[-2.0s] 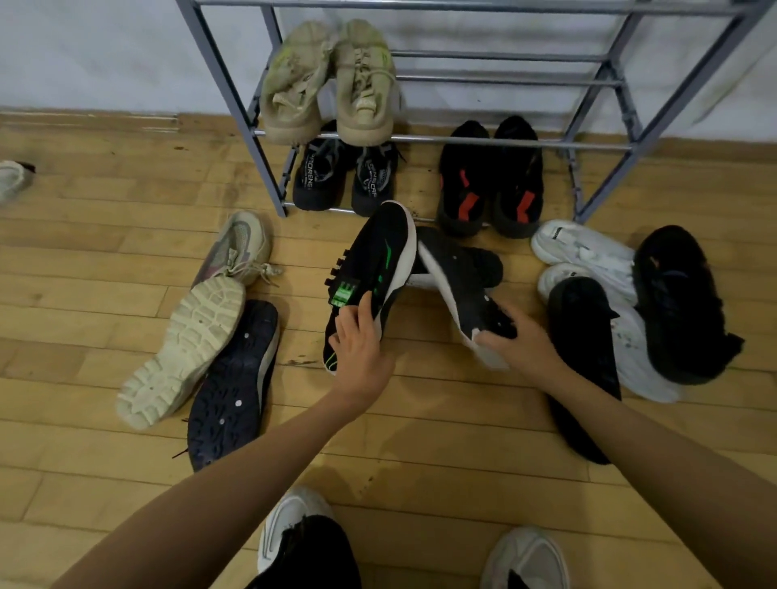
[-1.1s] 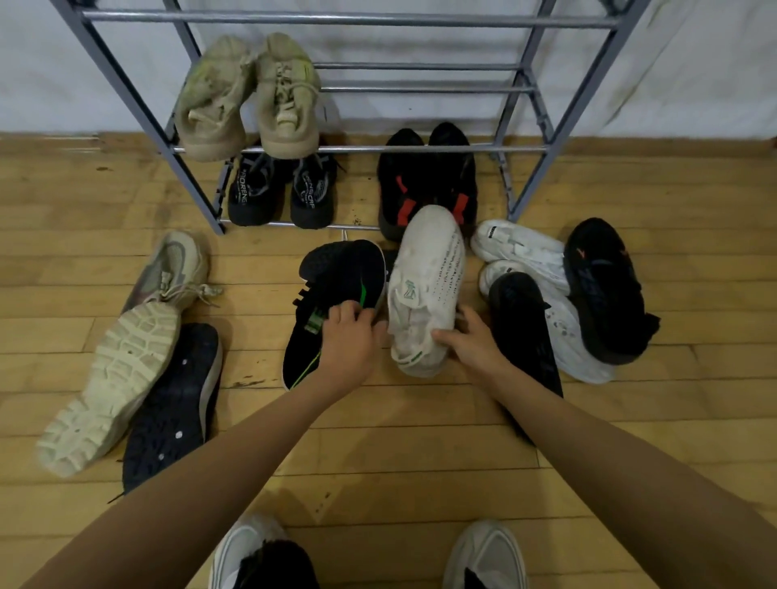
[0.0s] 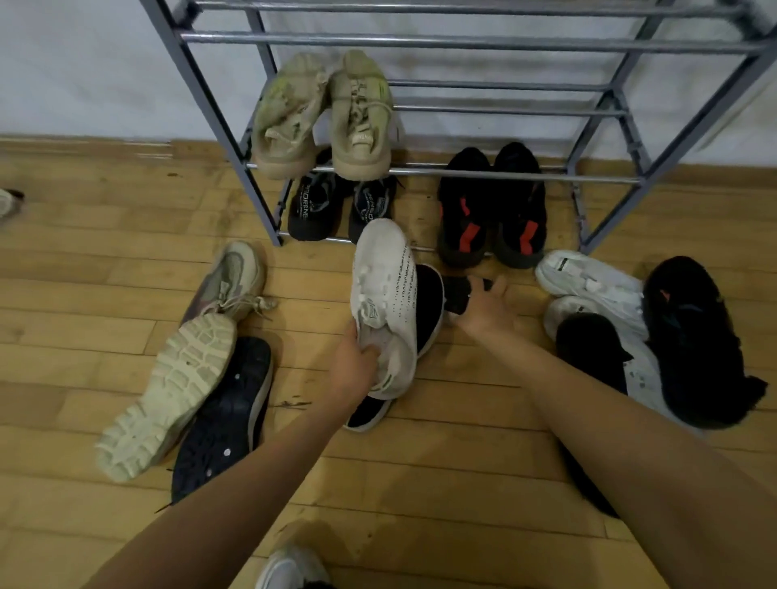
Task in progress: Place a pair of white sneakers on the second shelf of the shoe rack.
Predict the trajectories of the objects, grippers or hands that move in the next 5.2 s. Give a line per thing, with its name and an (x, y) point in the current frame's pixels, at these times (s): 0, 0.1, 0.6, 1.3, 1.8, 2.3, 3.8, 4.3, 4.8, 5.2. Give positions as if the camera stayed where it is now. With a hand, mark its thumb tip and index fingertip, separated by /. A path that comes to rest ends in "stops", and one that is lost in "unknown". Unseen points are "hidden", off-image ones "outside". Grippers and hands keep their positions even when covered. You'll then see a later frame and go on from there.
white knit sneaker with green tag: (384, 306) (378, 308) (375, 313) (400, 328) (397, 338) (409, 349) (434, 348) (504, 290) (572, 169) (590, 111)
white knit sneaker with green tag: (452, 294) (451, 294) (454, 295) (539, 317) (537, 356) (486, 337) (314, 355) (409, 298) (482, 161) (506, 105)
left hand: (370, 346)/(365, 319) (364, 349)/(364, 326) (360, 355)/(360, 327) (380, 367)/(387, 345) (375, 360)/(367, 350) (387, 344)/(380, 336) (336, 388)/(288, 362) (422, 382)/(366, 319) (498, 220)/(437, 176) (524, 150)/(462, 125)
right hand: (447, 311)/(473, 275) (448, 315)/(465, 270) (474, 326)/(488, 274) (533, 341)/(586, 325) (543, 358)/(514, 362) (502, 356)/(482, 352) (419, 398)/(451, 381) (472, 369)/(530, 332) (543, 218)/(598, 196) (570, 140)/(626, 124)

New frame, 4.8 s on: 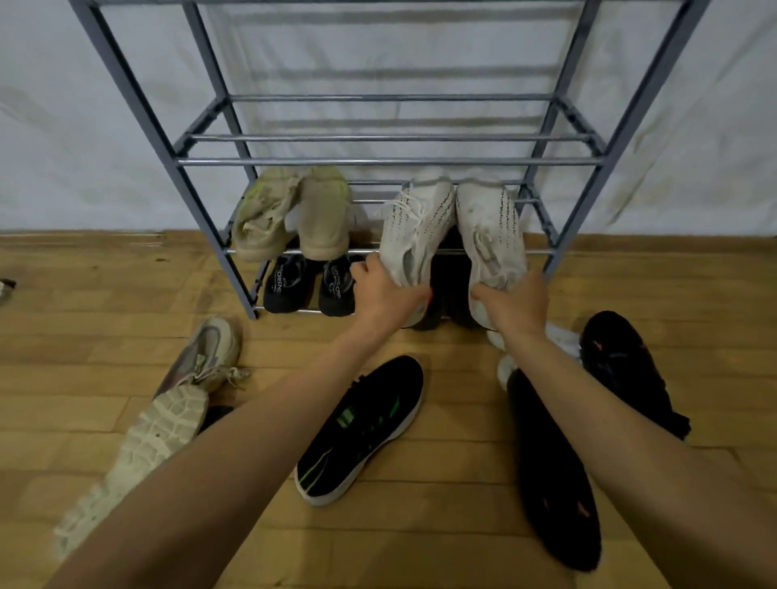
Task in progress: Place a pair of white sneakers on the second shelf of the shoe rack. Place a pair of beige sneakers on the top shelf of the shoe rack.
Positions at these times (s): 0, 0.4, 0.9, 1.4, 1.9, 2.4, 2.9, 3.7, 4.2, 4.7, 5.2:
white knit sneaker with green tag: (492, 245) (502, 206) (506, 204) (508, 207) stops
white knit sneaker with green tag: (415, 243) (434, 202) (447, 200) (448, 200) (446, 208) stops
black sneaker with green accents: (361, 427) (361, 427) (361, 427) (361, 427) (361, 427) (361, 427) (373, 420) (377, 450) (355, 399) (304, 426) (313, 427)
beige sneaker with pink and gray panels: (131, 464) (131, 464) (131, 464) (131, 464) (131, 464) (131, 464) (131, 464) (131, 464) (131, 464) (163, 460) (271, 397)
black sneaker with orange marks: (555, 474) (555, 474) (555, 474) (555, 474) (555, 474) (555, 474) (548, 456) (475, 453) stops
left hand: (430, 288)/(382, 255) (450, 232)/(403, 215) (468, 227)/(423, 214) (476, 236)/(436, 211) (464, 247)/(429, 221) (433, 393)/(408, 346) (385, 446)/(363, 379) (349, 470)/(348, 475) (338, 439)/(347, 436) (194, 455)/(130, 427) (256, 388)/(215, 360)
right hand: (470, 284)/(513, 265) (487, 224)/(529, 210) (493, 220)/(533, 206) (493, 226)/(530, 209) (496, 251)/(530, 220) (505, 395)/(536, 350) (512, 450)/(580, 403) (419, 454)/(442, 400) (366, 432)/(380, 415) (317, 448)/(337, 433) (335, 454)/(349, 440)

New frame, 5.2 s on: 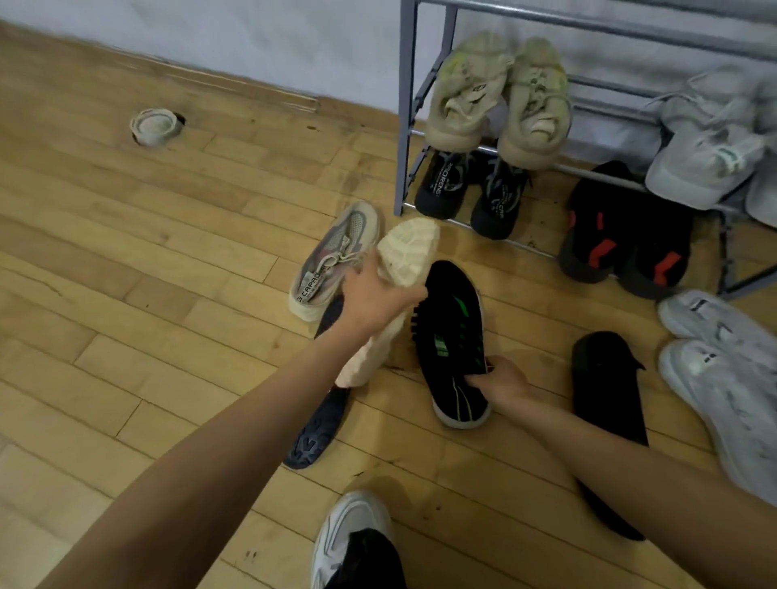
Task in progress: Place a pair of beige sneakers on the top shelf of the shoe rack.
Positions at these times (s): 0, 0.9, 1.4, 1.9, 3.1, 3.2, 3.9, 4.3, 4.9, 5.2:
beige sneaker with pink and gray panels: (388, 298) (472, 295) (441, 283) (463, 278) (512, 309) (492, 313) (442, 324) (452, 319) (515, 199) (548, 116)
beige sneaker with pink and gray panels: (334, 261) (334, 261) (340, 257) (377, 251) (558, 401) (558, 401) (547, 351) (561, 347) (758, 235) outside
left hand: (425, 290)/(377, 248) (434, 282)/(430, 283) (320, 289)/(296, 293) (368, 273)/(350, 280) (551, 335)/(531, 331) (533, 339)/(518, 329) (472, 366)/(442, 339) (471, 353)/(451, 332) (554, 289)/(542, 234) (597, 179)/(567, 120)
right hand: (462, 375)/(473, 366) (475, 333)/(512, 275) (431, 310)/(461, 263) (458, 311)/(499, 263) (539, 333)/(561, 322) (543, 327)/(542, 320) (504, 403)/(572, 361) (516, 376)/(573, 335) (613, 320)/(712, 259) (665, 214)/(774, 145)

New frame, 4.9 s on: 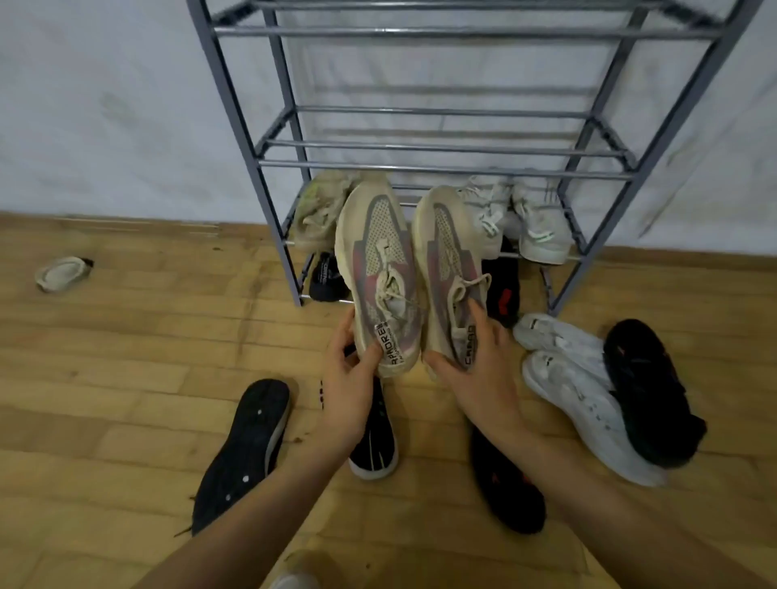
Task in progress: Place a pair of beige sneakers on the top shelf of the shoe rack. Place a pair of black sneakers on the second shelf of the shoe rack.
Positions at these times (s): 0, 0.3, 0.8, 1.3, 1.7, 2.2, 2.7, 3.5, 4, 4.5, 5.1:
black sneaker with green accents: (368, 419) (368, 419) (368, 419) (368, 419) (368, 419) (368, 419) (368, 419) (355, 398) (367, 403) (364, 400) (408, 391)
black sneaker with green accents: (242, 455) (242, 455) (242, 455) (242, 455) (242, 455) (242, 455) (242, 455) (242, 455) (242, 455) (258, 440) (314, 416)
beige sneaker with pink and gray panels: (380, 274) (382, 215) (351, 156) (323, 146) (320, 138) (319, 139) (316, 139) hidden hidden hidden hidden
beige sneaker with pink and gray panels: (450, 277) (453, 205) (401, 130) (365, 114) (360, 109) (361, 121) (359, 126) hidden hidden hidden hidden
left hand: (378, 335)/(362, 300) (377, 260)/(354, 228) (331, 165)/(321, 151) (284, 127)/(296, 136) (281, 129)/(296, 132) (287, 126)/(290, 122) (304, 177)/(299, 135) (337, 418)/(327, 404) (322, 413)/(324, 398) (298, 437)/(266, 395) (325, 412)/(331, 401)
right hand: (426, 347)/(470, 292) (424, 273)/(471, 223) (377, 164)/(421, 137) (338, 125)/(393, 100) (324, 121)/(380, 101) (326, 152)/(372, 123) (353, 162)/(369, 127) (359, 418)/(374, 388) (385, 417)/(394, 412) (345, 431)/(395, 390) (396, 418)/(443, 377)

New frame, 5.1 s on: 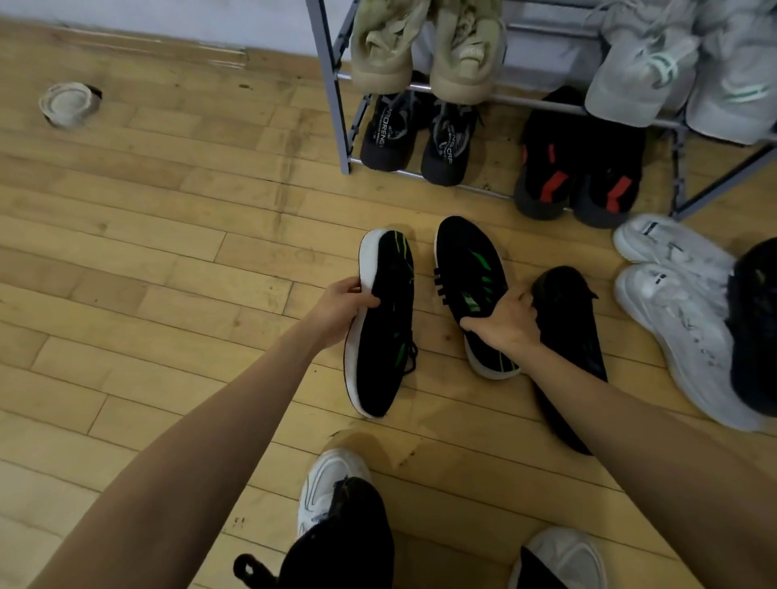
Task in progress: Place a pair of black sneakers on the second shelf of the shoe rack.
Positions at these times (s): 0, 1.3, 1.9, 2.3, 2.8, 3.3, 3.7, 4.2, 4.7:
black sneaker with green accents: (475, 294) (483, 288) (474, 294) (504, 278) (623, 151) outside outside outside outside
black sneaker with green accents: (380, 322) (364, 282) (380, 289) (434, 282) (571, 139) outside outside outside outside
left hand: (378, 306)/(384, 294) (373, 311)/(323, 295) (414, 335)/(350, 305) (449, 336)/(394, 292) (560, 268)/(485, 162) outside outside outside outside
right hand: (456, 321)/(517, 282) (460, 309)/(513, 283) (447, 343)/(487, 294) (482, 337)/(516, 293) (604, 283)/(669, 211) outside outside outside outside

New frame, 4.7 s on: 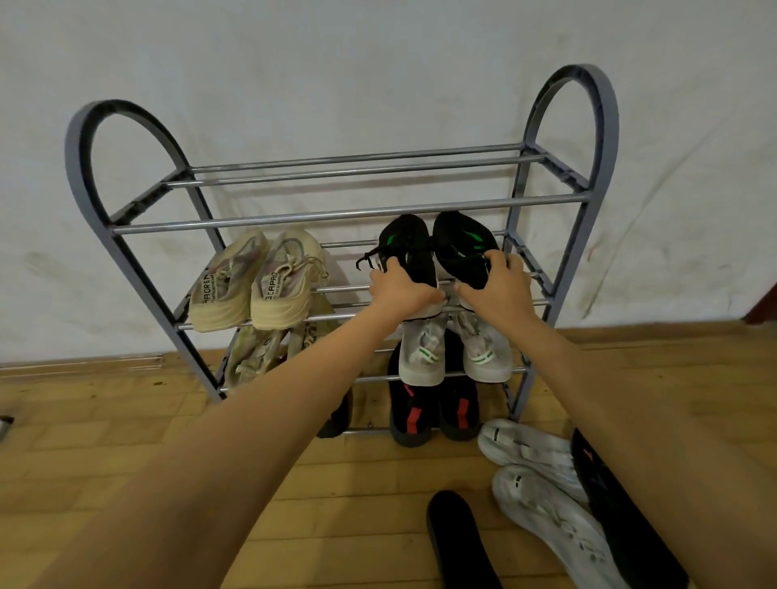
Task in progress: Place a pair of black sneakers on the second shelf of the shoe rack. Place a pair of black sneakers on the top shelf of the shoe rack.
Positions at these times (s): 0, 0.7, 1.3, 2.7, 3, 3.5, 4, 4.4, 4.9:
black sneaker with orange marks: (460, 545) (460, 545) (460, 545) (460, 545) (460, 545) (470, 587) outside (479, 561) (480, 586)
black sneaker with orange marks: (625, 516) (625, 516) (626, 497) (529, 550) (449, 547) outside (362, 582) stops
left hand: (444, 291)/(401, 264) (488, 544)/(462, 487) outside/(467, 547) (509, 575)/(506, 565) (438, 577)/(434, 567) outside outside/(335, 586) outside/(404, 571) outside
right hand: (455, 283)/(485, 254) (537, 486)/(532, 436) (590, 551)/(600, 506) outside outside outside/(501, 571) outside/(484, 554) (489, 568)/(501, 527) outside/(492, 569)

